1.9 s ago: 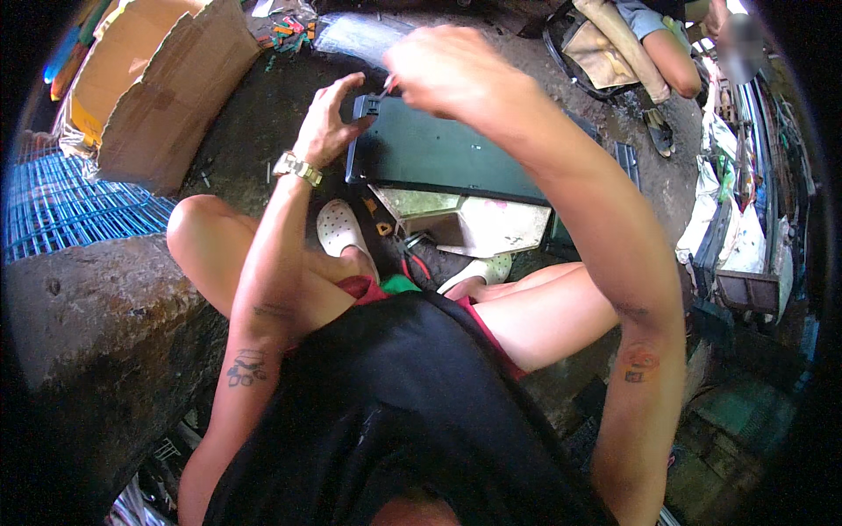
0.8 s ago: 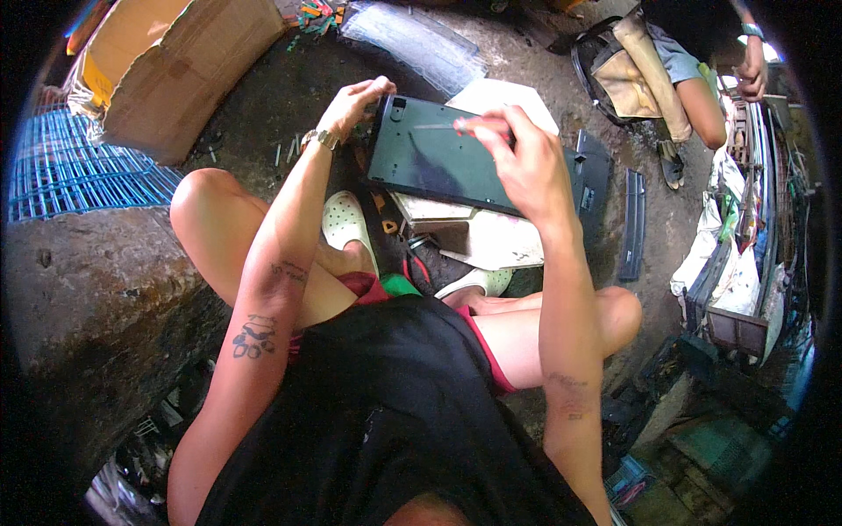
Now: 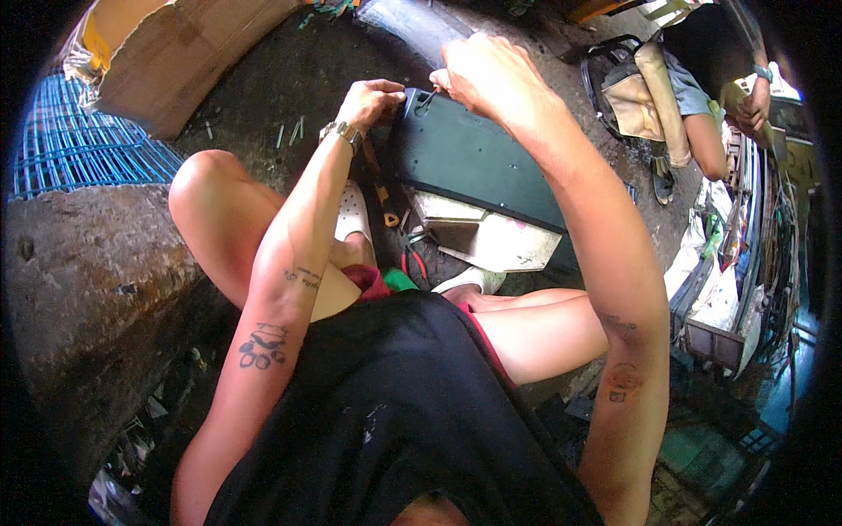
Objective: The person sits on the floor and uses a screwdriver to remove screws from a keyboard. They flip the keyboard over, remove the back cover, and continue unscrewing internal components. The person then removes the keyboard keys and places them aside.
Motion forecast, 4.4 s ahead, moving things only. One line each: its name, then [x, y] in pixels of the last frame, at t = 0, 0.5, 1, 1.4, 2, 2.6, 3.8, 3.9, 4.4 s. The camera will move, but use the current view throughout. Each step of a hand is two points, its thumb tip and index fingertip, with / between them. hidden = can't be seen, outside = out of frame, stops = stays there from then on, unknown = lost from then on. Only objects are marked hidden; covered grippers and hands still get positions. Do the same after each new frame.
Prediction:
black keyboard (base with white membrane): [480, 160] [482, 161] [484, 165] [495, 195] [496, 197] [499, 199] [505, 182] [512, 179] [531, 127]
screwdriver with red and clear handle: [437, 87] [428, 76] [433, 79] [453, 139] [449, 153] [446, 147] [601, 233] [514, 284] hidden
left hand: [402, 96]/[403, 91] [417, 99]/[422, 73] [424, 89]/[433, 84] [445, 162]/[442, 152] [439, 163]/[446, 157] [438, 165]/[445, 155] [441, 238]/[481, 194] [432, 227]/[480, 187] [457, 101]/[461, 87]
right hand: [445, 74]/[455, 66] [430, 69]/[435, 61] [435, 63]/[444, 60] [455, 126]/[474, 116] [449, 153]/[448, 139] [450, 165]/[443, 148] [576, 256]/[586, 234] [496, 301]/[505, 283] [419, 274]/[417, 274]

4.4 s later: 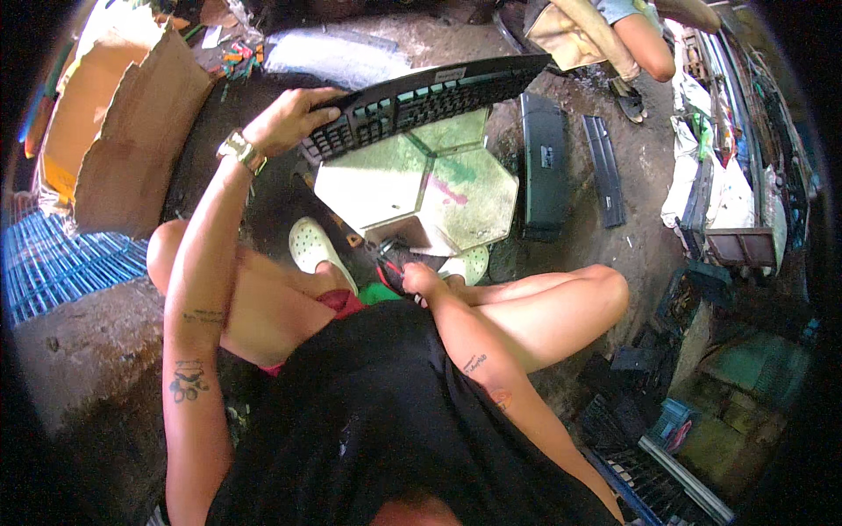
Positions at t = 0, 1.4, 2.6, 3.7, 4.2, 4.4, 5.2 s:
black keyboard (base with white membrane): [424, 103] [391, 147] [419, 203] [457, 220] [451, 253] [448, 252] [470, 275]
black keyboard top cover with keys: [421, 113] [391, 149] hidden hidden hidden hidden hidden
left hand: [339, 114]/[344, 98] [315, 135]/[321, 138] [345, 275]/[363, 242] [303, 223]/[303, 212] [317, 228]/[310, 215] [324, 229]/[313, 214] [362, 242]/[352, 230]
right hand: [404, 281]/[404, 281] [385, 202]/[398, 152] [415, 275]/[411, 265] [589, 222]/[606, 196] [588, 239]/[604, 191] [593, 247]/[608, 205] [626, 276]/[640, 240]

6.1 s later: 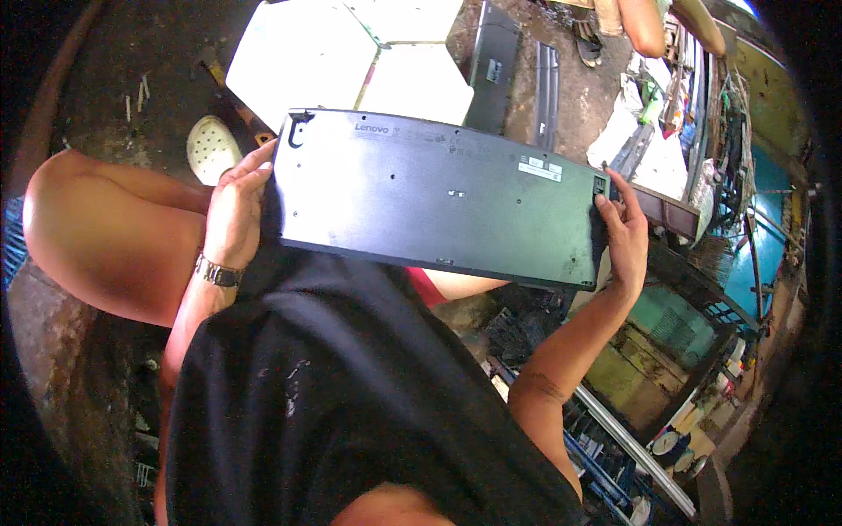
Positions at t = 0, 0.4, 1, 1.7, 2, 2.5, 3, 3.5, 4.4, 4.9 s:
black keyboard (base with white membrane): [441, 197] [422, 175] [389, 62] [131, 67] [132, 84] [147, 82] [152, 86] [144, 65] hidden [431, 21]
black keyboard top cover with keys: hidden hidden hidden hidden hidden hidden hidden hidden outside [368, 41]
hammer with yellow and black handle: [237, 105] [237, 105] [237, 105] [237, 105] [237, 105] [217, 52] outside [210, 80] stops
left hand: [269, 168]/[284, 141] [258, 163]/[273, 129] [217, 268]/[155, 112] [162, 142]/[147, 141] [170, 165]/[158, 166] [179, 164]/[167, 166] [185, 169]/[168, 159] [174, 167]/[152, 151] unknown
right hand: [600, 199]/[610, 173] [595, 170]/[600, 144] [624, 100]/[637, 78] [280, 163]/[277, 153] [256, 163]/[264, 132] [211, 92]/[231, 86] [178, 19]/[194, 19] [198, 90]/[224, 66] outside [408, 89]/[418, 43]

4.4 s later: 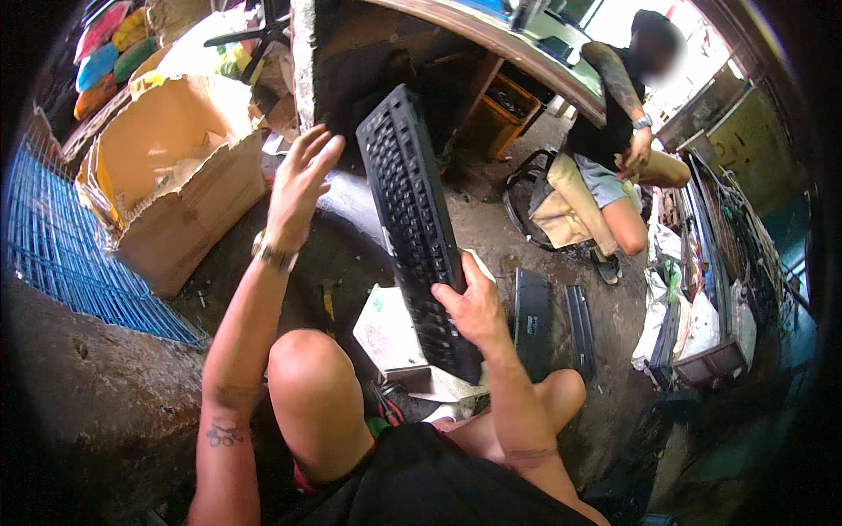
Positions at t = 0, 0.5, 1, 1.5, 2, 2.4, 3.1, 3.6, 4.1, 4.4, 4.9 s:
black keyboard (base with white membrane): [416, 230] [451, 313] [459, 306] [459, 316] [579, 408] [579, 408] [579, 408] [579, 408] [477, 318] [453, 351] [443, 372]
black keyboard top cover with keys: [410, 230] [430, 318] [402, 345] [382, 335] [478, 275] [667, 430] [600, 513] hidden hidden hidden hidden
left hand: [334, 155]/[323, 141] [393, 235]/[387, 222] [362, 253]/[361, 237] [339, 261]/[331, 255] [396, 124]/[409, 133] [528, 171]/[533, 181] [466, 254]/[462, 258] [430, 362]/[422, 360] [408, 370]/[404, 363] [364, 308]/[347, 281] [409, 360]/[402, 345]
right hand: [437, 287]/[442, 261] [451, 347]/[458, 318] [482, 320]/[485, 316] [492, 317]/[499, 307] [504, 351]/[510, 340] [634, 488]/[635, 480] [542, 491]/[544, 493] [558, 378]/[562, 367] [516, 343]/[514, 335] [499, 335]/[493, 328] [486, 390]/[482, 380]

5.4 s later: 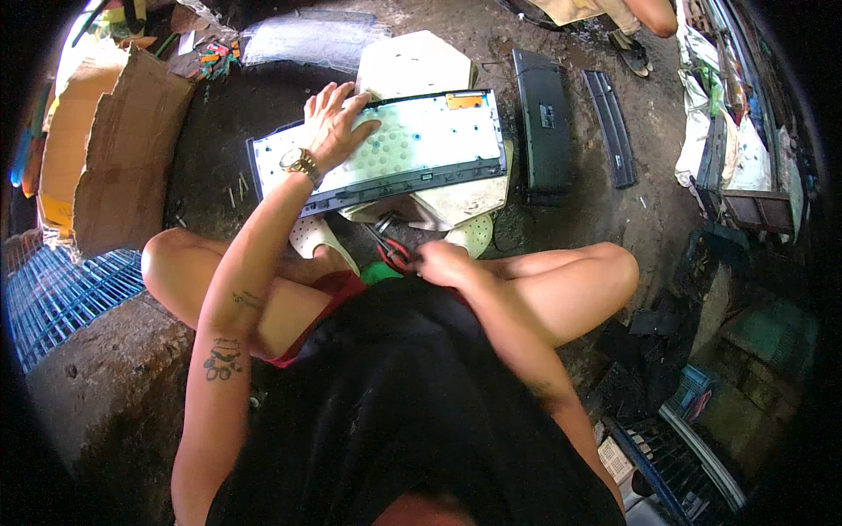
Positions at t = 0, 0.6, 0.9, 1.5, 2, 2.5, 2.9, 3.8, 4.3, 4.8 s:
black keyboard (base with white membrane): [382, 149] [379, 150] [369, 153] [380, 162] [384, 160] [382, 159] [380, 158] [376, 158] [395, 161] [396, 159]
screwdriver with red and clear handle: hidden hidden hidden [494, 103] [487, 101] [483, 101] [481, 99] [481, 101] [511, 94] [512, 101]
left hand: [373, 124]/[364, 93] [421, 196]/[424, 158] [403, 210]/[413, 171] [466, 121]/[471, 94] [469, 112]/[470, 104] [466, 111]/[468, 106] [476, 111]/[476, 107] [466, 112]/[470, 101] [503, 113]/[496, 105] [501, 117]/[498, 109]
right hand: [420, 261]/[425, 259] [386, 251]/[389, 249] [400, 275]/[407, 270] [506, 100]/[510, 89] [490, 98]/[493, 90] [484, 96]/[492, 89] [473, 102]/[479, 91] [479, 102]/[463, 82] [521, 96]/[519, 82] [523, 102]/[520, 90]

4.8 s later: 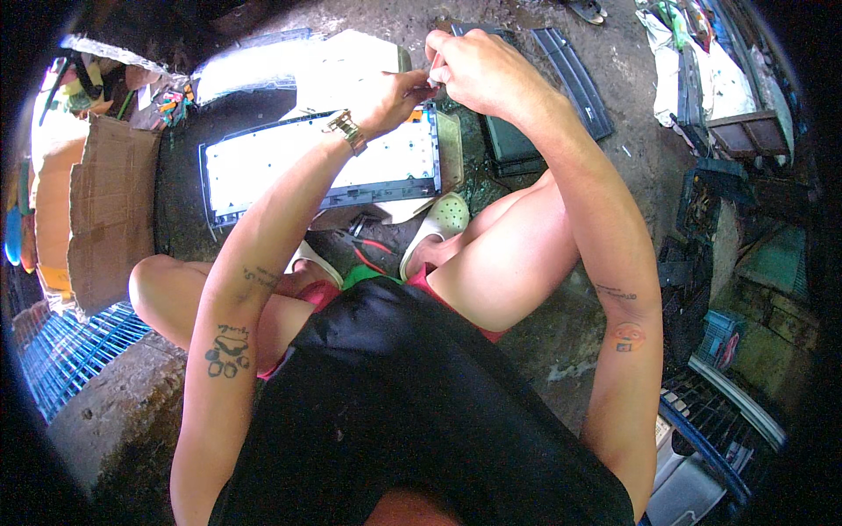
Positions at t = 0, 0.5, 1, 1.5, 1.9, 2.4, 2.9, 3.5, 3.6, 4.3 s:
screwdriver with red and clear handle: [434, 72] [435, 81] [432, 81] [436, 85] [423, 80] [414, 91] [404, 104] [402, 100] [403, 98] [388, 131]
left hand: [435, 93]/[433, 86] [438, 100]/[436, 97] [444, 103]/[431, 99] [446, 102]/[434, 97] [412, 104]/[412, 97] [406, 112]/[412, 105] [404, 115]/[412, 103] [417, 116]/[419, 100] [418, 116]/[418, 101] [347, 161]/[347, 156]
right hand: [444, 70]/[441, 59] [436, 79]/[446, 66] [437, 81]/[438, 64] [437, 86]/[433, 68] [434, 77]/[429, 65] [421, 87]/[418, 80] [400, 93]/[415, 80] [396, 98]/[394, 81] [418, 92]/[408, 77] [412, 126]/[408, 112]

